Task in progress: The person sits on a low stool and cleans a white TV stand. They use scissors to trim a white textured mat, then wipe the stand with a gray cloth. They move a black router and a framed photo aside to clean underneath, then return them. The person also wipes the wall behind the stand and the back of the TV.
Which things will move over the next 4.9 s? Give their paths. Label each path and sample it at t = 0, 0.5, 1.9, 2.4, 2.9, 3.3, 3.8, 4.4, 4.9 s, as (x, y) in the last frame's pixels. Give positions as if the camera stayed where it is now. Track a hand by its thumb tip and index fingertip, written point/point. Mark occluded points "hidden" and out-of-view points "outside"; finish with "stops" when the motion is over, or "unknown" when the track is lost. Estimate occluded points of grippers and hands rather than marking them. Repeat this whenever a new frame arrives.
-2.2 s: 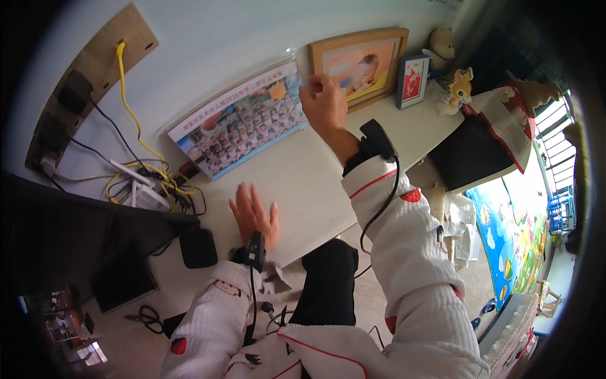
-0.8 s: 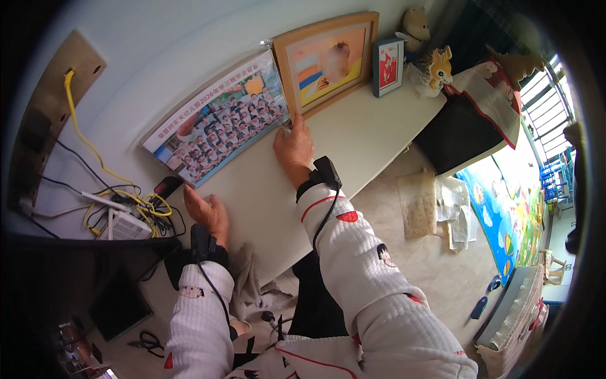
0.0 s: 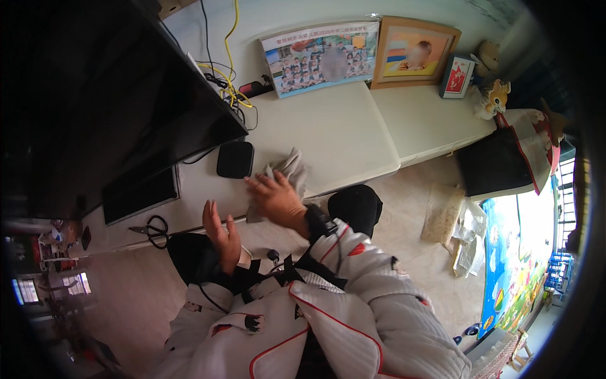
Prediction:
gray cloth: (284, 175) (341, 153) (250, 195) (219, 194) (203, 191) (202, 177) (225, 187) (205, 189) (218, 240)
small black router box: (235, 159) (236, 160) (252, 145) stops
left hand: (230, 217)/(215, 200) (251, 186)/(226, 166) (232, 231)/(212, 216) (219, 251)/(206, 240) (247, 262)/(243, 253) (247, 290)/(250, 283) (240, 281)/(245, 276) (222, 239)/(231, 230) (212, 244)/(228, 234)
right hand: (260, 202)/(254, 186) (350, 133)/(370, 114) (262, 205)/(254, 183) (232, 208)/(224, 186) (214, 217)/(206, 193) (192, 205)/(190, 186) (221, 209)/(215, 193) (197, 190)/(219, 168) (233, 246)/(232, 220)

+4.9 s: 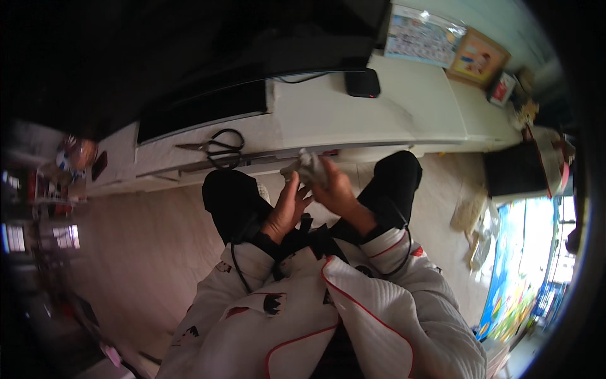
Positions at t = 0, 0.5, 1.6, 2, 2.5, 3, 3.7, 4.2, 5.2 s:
gray cloth: (307, 168) (317, 103) (327, 100) stops
black-handled scissors: (214, 148) (214, 148) (291, 156) (311, 165) (322, 174) (300, 158) (286, 151) (284, 146) (283, 138)
left hand: (292, 174)/(305, 169) (223, 175)/(230, 173) (295, 187)/(300, 187) (307, 187)/(317, 190) (272, 150)/(274, 138) (264, 138)/(267, 132) (268, 142)/(272, 133) (268, 141)/(272, 132) (265, 137)/(268, 128)
right hand: (313, 182)/(322, 151) (326, 116)/(321, 92) (305, 193)/(320, 148) (309, 194)/(313, 159) (320, 201)/(318, 168) (303, 167)/(299, 165) (288, 148)/(284, 162) (284, 142)/(281, 155) (278, 134)/(281, 146)

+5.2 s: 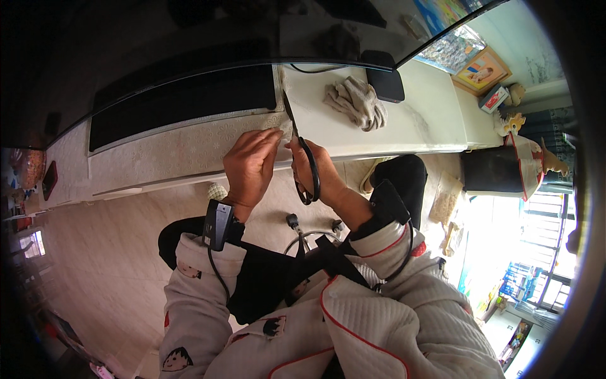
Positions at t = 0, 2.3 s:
black-handled scissors: (298, 147) (256, 153)
left hand: (273, 143)/(278, 132) (252, 134)/(265, 154)
right hand: (289, 140)/(285, 152) (313, 81)/(318, 84)

